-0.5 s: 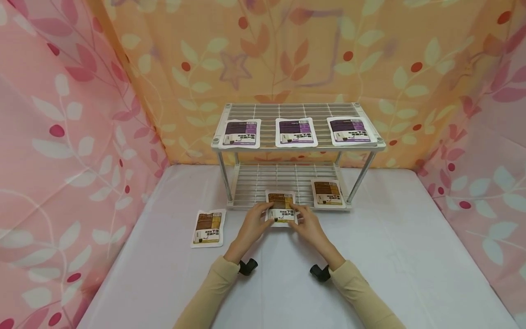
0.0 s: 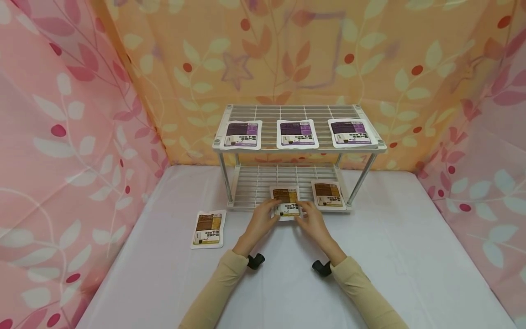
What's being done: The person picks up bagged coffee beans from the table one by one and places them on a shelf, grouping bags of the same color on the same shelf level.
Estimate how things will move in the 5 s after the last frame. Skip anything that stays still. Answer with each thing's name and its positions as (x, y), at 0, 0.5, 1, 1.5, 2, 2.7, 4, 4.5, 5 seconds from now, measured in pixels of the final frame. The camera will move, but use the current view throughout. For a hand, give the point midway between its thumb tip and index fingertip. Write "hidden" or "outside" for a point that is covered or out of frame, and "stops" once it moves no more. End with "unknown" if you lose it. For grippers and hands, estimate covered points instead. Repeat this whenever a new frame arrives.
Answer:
left hand: (280, 209) (282, 205) (285, 200) (286, 199) (286, 198) (279, 204) (251, 216) (235, 218) (223, 219)
right hand: (295, 210) (296, 207) (295, 204) (295, 202) (294, 201) (282, 210) (255, 224) (245, 227) (235, 230)

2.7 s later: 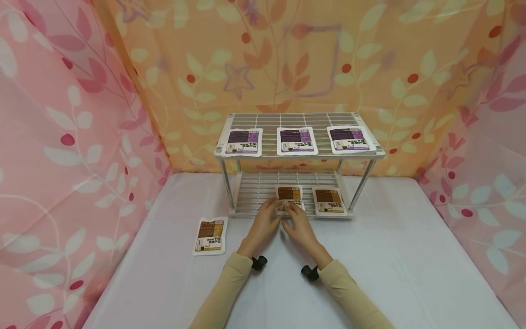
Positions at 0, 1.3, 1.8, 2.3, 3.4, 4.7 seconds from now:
brown and yellow coffee bag: (210, 236) (210, 236) (210, 236) (210, 236) (213, 236) (229, 232)
left hand: (280, 210) (252, 221) (237, 224) (224, 225) (205, 232) (220, 233)
right hand: (283, 215) (256, 230) (247, 232) (237, 236) (223, 241) (238, 238)

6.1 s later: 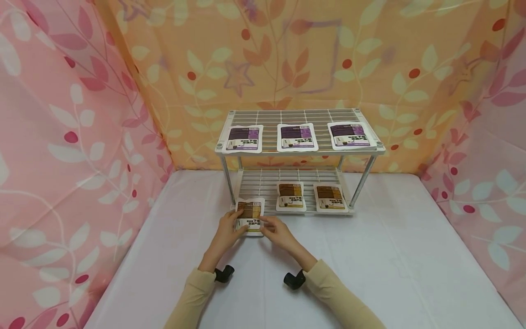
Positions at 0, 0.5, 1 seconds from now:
brown and yellow coffee bag: (250, 217) (253, 209) (254, 199)
left hand: (243, 220) (246, 211) (250, 203)
right hand: (258, 224) (259, 219) (258, 212)

